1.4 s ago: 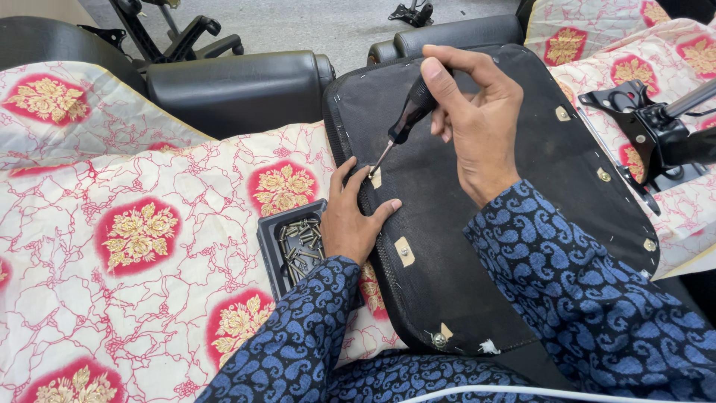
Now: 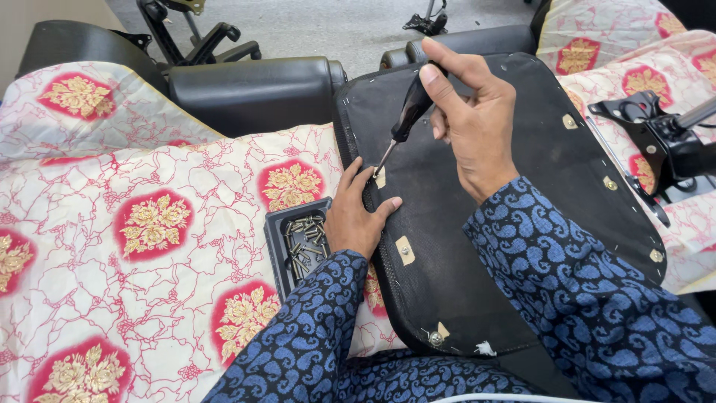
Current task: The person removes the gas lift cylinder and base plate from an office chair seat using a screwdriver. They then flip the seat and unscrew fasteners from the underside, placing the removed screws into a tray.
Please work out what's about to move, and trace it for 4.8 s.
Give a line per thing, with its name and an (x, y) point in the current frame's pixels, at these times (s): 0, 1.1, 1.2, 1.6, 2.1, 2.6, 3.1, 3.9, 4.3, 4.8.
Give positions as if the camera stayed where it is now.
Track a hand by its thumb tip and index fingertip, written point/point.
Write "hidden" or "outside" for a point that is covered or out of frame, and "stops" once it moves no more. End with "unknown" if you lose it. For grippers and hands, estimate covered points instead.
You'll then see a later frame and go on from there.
black-handled screwdriver: (407, 120) (412, 120) (416, 120) (428, 117) (434, 123) (431, 120) (435, 114) (431, 110) (436, 110) (436, 116)
small brass screw: (375, 176) (381, 178) (381, 178) (400, 171) (411, 171) (411, 166) (412, 165) stops
right hand: (427, 74)/(425, 47) (440, 77)/(430, 48) (460, 75)/(435, 42) (442, 78)/(433, 54) (441, 94)/(434, 67) (441, 87)/(432, 71) (448, 76)/(436, 64) (456, 81)/(433, 63) (457, 75)/(440, 60) (447, 84)/(430, 64)

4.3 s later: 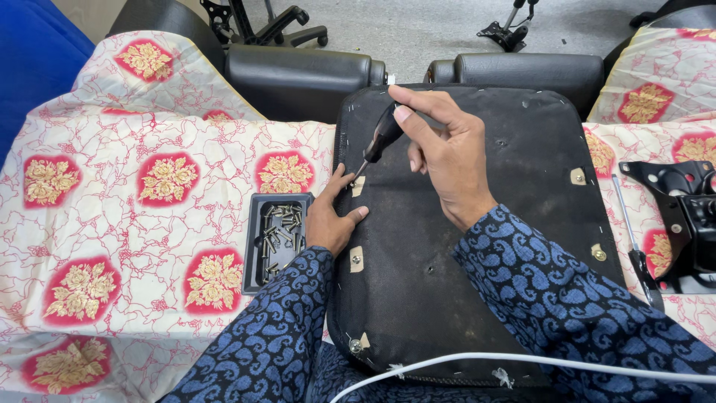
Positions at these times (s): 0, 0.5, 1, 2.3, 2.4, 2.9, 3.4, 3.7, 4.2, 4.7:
right hand: (402, 115)/(393, 97) (387, 121)/(382, 99) (396, 127)/(392, 108) (400, 110)/(401, 85) (405, 112)/(399, 89) (387, 110)/(378, 90) (393, 105)/(378, 83) (384, 100)/(383, 81) (387, 98)/(382, 86) (396, 96)/(390, 77)

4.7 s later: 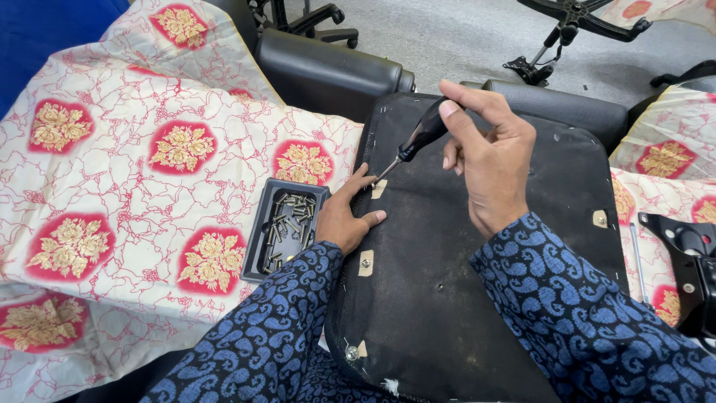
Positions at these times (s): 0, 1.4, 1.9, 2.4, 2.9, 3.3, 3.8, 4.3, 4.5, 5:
black-handled screwdriver: (416, 140) (375, 134) (368, 144) (375, 151) (370, 148) (370, 150) (379, 149) (398, 149) (400, 146) (405, 146)
small brass screw: (374, 185) (346, 172) (329, 174) (330, 176) (329, 175) (328, 177) (337, 180) (362, 186) (367, 188) (368, 188)
left hand: (382, 217)/(374, 177) (377, 217)/(370, 174) (371, 219)/(365, 171) stops
right hand: (445, 109)/(442, 89) (390, 91)/(396, 75) (389, 103)/(402, 85) (400, 122)/(415, 101) (394, 113)/(407, 102) (393, 117)/(401, 103) (398, 115)/(410, 93) (420, 115)/(422, 104) (433, 120)/(425, 96) (435, 121)/(427, 99)

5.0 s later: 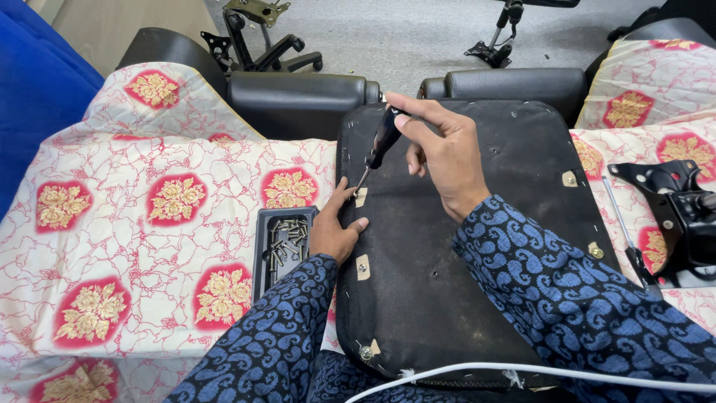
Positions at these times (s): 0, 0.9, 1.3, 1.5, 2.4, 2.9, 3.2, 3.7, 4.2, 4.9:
black-handled screwdriver: (379, 150) (389, 150) (394, 152) (397, 152) (415, 144) (426, 144) (423, 144) (421, 147) (409, 154) (405, 147)
right hand: (400, 122)/(389, 103) (385, 117)/(376, 96) (388, 114)/(384, 95) (383, 120)/(383, 91) (392, 119)/(388, 102) (394, 119)/(390, 96) (396, 119)/(386, 104) (397, 122)/(389, 106) (389, 124)/(381, 115) (384, 116)/(381, 97)

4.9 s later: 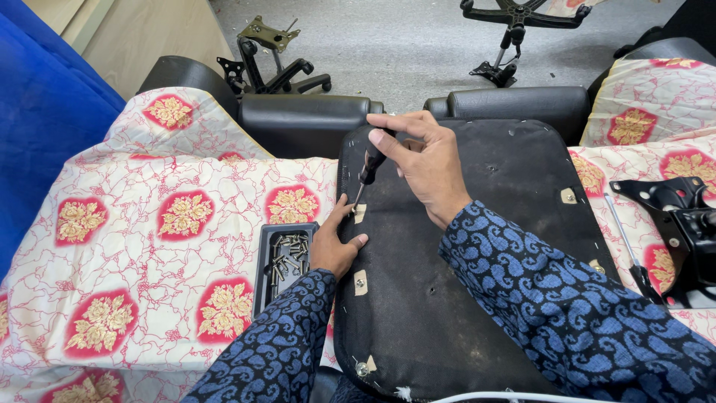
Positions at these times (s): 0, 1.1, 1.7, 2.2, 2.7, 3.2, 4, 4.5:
black-handled screwdriver: (370, 168) (386, 173) (461, 205) (454, 215) stops
left hand: (366, 240)/(354, 205) (364, 239)/(353, 204) (363, 239)/(351, 204) (363, 241)/(342, 197) stops
right hand: (373, 137)/(370, 119) (399, 145)/(388, 124) (502, 195)/(502, 188) (435, 188)/(441, 176) (348, 214)/(356, 209) (347, 216)/(347, 212) (354, 223)/(345, 216) (351, 211)/(352, 208)

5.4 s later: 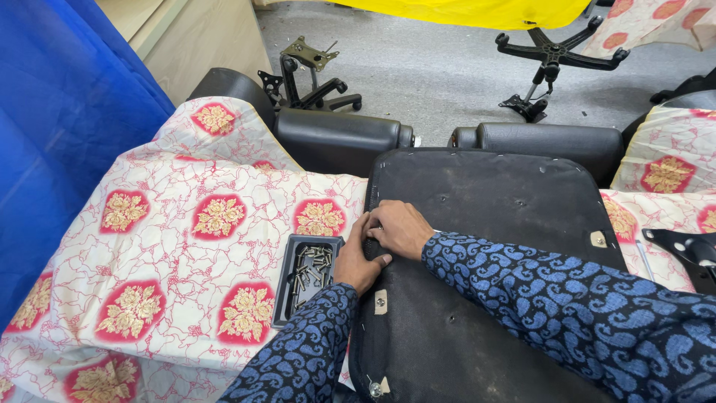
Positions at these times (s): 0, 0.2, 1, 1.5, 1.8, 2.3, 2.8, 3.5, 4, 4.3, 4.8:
small brass screw: hidden hidden (373, 229) (374, 230) hidden hidden hidden (374, 212) (319, 265) (310, 304) (310, 304)
left hand: (390, 259)/(364, 213) (391, 260)/(364, 213) (391, 261)/(365, 213) (392, 260)/(365, 212) (391, 260)/(365, 213) (392, 259)/(365, 211) (392, 257)/(366, 211) (395, 259)/(369, 211) (312, 284)/(287, 259) (295, 290)/(282, 271) (383, 264)/(381, 247)
right hand: (373, 233)/(375, 229) (382, 236)/(367, 233) (377, 232)/(380, 229) (381, 233)/(381, 229) (381, 236)/(378, 230) (387, 232)/(378, 230) (391, 233)/(375, 230) (375, 209)/(375, 202) (322, 264)/(319, 254) (316, 274)/(314, 267) (460, 247)/(458, 228)

